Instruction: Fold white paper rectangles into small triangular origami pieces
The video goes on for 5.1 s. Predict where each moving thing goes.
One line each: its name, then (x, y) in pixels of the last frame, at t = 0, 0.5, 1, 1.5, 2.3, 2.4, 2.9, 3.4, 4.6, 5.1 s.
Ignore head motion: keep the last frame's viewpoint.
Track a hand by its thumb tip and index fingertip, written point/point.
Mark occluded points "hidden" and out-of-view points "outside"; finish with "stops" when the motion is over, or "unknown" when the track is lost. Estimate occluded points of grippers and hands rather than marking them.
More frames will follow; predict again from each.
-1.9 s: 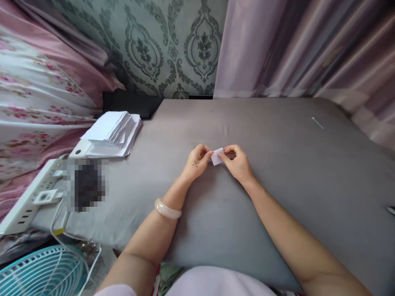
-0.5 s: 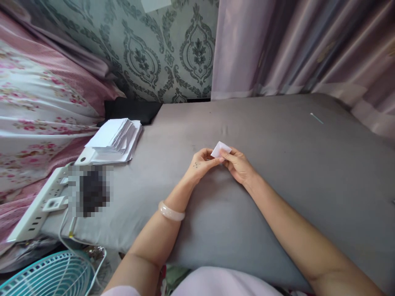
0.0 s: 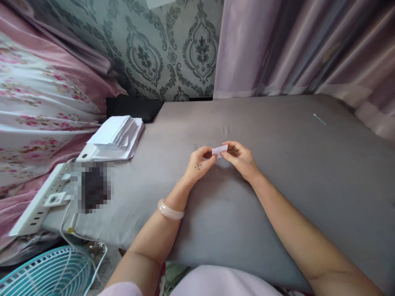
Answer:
small white folded origami paper: (220, 151) (219, 154) (220, 159) stops
left hand: (217, 156)/(217, 156) (218, 155)/(217, 158) (215, 160)/(216, 163) (214, 161)/(213, 162) (213, 159)/(211, 161) (212, 159)/(211, 161) (212, 159)/(211, 161) (212, 159)/(210, 162) (214, 157)/(220, 159) (214, 158)/(220, 159)
right hand: (221, 152)/(223, 147) (221, 154)/(222, 154) (225, 160)/(220, 162) (223, 161)/(223, 163) (224, 160)/(226, 163) (224, 160)/(226, 164) (224, 159)/(226, 164) (224, 159)/(226, 164) (226, 160)/(229, 161) (234, 168)/(225, 160)

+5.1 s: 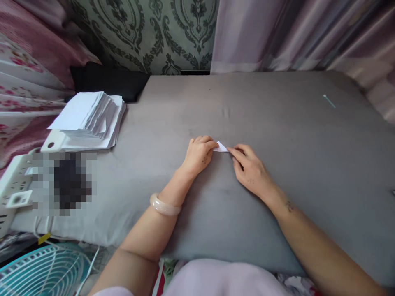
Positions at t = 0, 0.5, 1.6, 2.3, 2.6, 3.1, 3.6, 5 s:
left hand: (212, 146)/(219, 147) (211, 147)/(219, 148) (204, 141)/(204, 145) (207, 147)/(203, 149) (208, 146)/(205, 148) (212, 149)/(209, 152) (213, 142)/(209, 143) (222, 139)/(217, 145)
right hand: (236, 158)/(225, 149) (231, 161)/(224, 149) (219, 159)/(215, 147) (220, 159)/(214, 149) (215, 158)/(213, 152) (221, 151)/(217, 151) (237, 135)/(237, 132) (237, 138)/(234, 138)

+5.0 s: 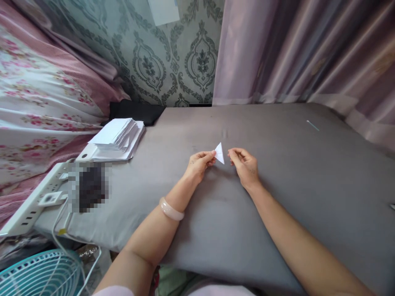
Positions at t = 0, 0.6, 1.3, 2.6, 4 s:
right hand: (230, 150)/(229, 152) (225, 154)/(224, 156) (225, 160)/(223, 163) (221, 157)/(219, 157) (219, 160)/(223, 154)

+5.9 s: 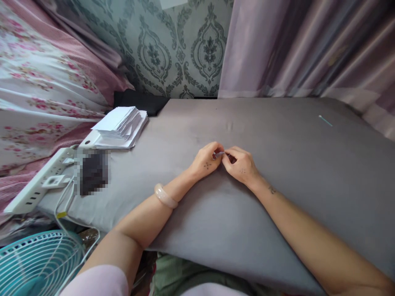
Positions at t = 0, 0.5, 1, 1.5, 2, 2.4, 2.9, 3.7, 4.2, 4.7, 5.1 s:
left hand: (221, 156)/(223, 153) (220, 157)/(223, 155) (220, 159)/(227, 156) (220, 155)/(221, 154) (213, 157)/(220, 158) (217, 161)/(218, 161) (220, 155)/(215, 154) (218, 155)/(214, 151) (221, 154)/(218, 150) (222, 153)/(217, 147) (222, 151)/(220, 152)
right hand: (225, 155)/(221, 156) (226, 156)/(221, 157) (226, 156)/(220, 156) (227, 155)/(220, 154) (232, 155)/(223, 155) (229, 162)/(224, 160) (225, 156)/(227, 157) (223, 156)/(229, 157) (221, 154)/(229, 149) stops

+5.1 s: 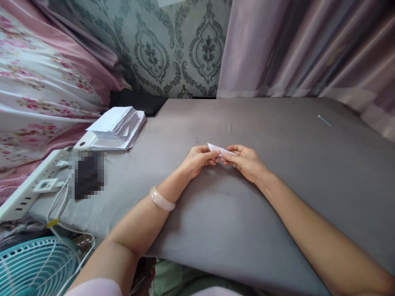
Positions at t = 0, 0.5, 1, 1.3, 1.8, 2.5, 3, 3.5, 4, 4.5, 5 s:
small white folded origami paper: (221, 151) (222, 149) (222, 149) (221, 151) (216, 148) (216, 158) (218, 158) (217, 153) (220, 156) (220, 159) (221, 155)
left hand: (222, 151)/(220, 153) (222, 152)/(218, 157) (223, 151)/(219, 156) (221, 147)/(219, 146) (220, 148)/(221, 143) (218, 150)/(218, 152) (216, 150)/(218, 151) (213, 146)/(215, 146) (213, 153)/(217, 154) (214, 158)/(218, 160) (217, 153)/(218, 154)
right hand: (222, 153)/(227, 150) (220, 154)/(222, 158) (220, 154)/(220, 158) (222, 155)/(219, 155) (220, 155)/(217, 156) (219, 157)/(217, 159) (220, 155)/(219, 158) (215, 162)/(214, 160) (227, 156)/(224, 159) (226, 158)/(223, 160) (225, 161)/(223, 161)

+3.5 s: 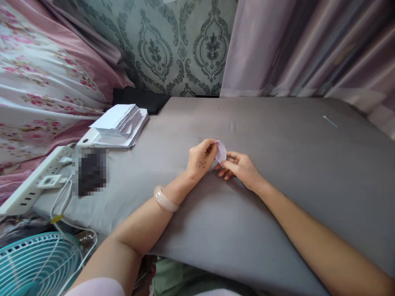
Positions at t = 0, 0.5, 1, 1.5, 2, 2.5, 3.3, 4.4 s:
small white folded origami paper: (220, 153) (224, 156) (224, 159) (224, 155) (224, 159) (224, 159) (218, 152) (296, 124)
left hand: (216, 145)/(219, 146) (217, 153)/(220, 154) (217, 158)/(221, 160) (221, 153)/(221, 153) (224, 158)/(225, 157) (220, 159)/(222, 157) (218, 143)/(216, 149) (216, 147)/(215, 146)
right hand: (219, 162)/(218, 159) (231, 156)/(227, 159) (229, 158)/(227, 160) (228, 161)/(226, 161) (225, 160)/(224, 165) (224, 159)/(224, 164) (224, 162)/(219, 165) (296, 133)/(299, 125)

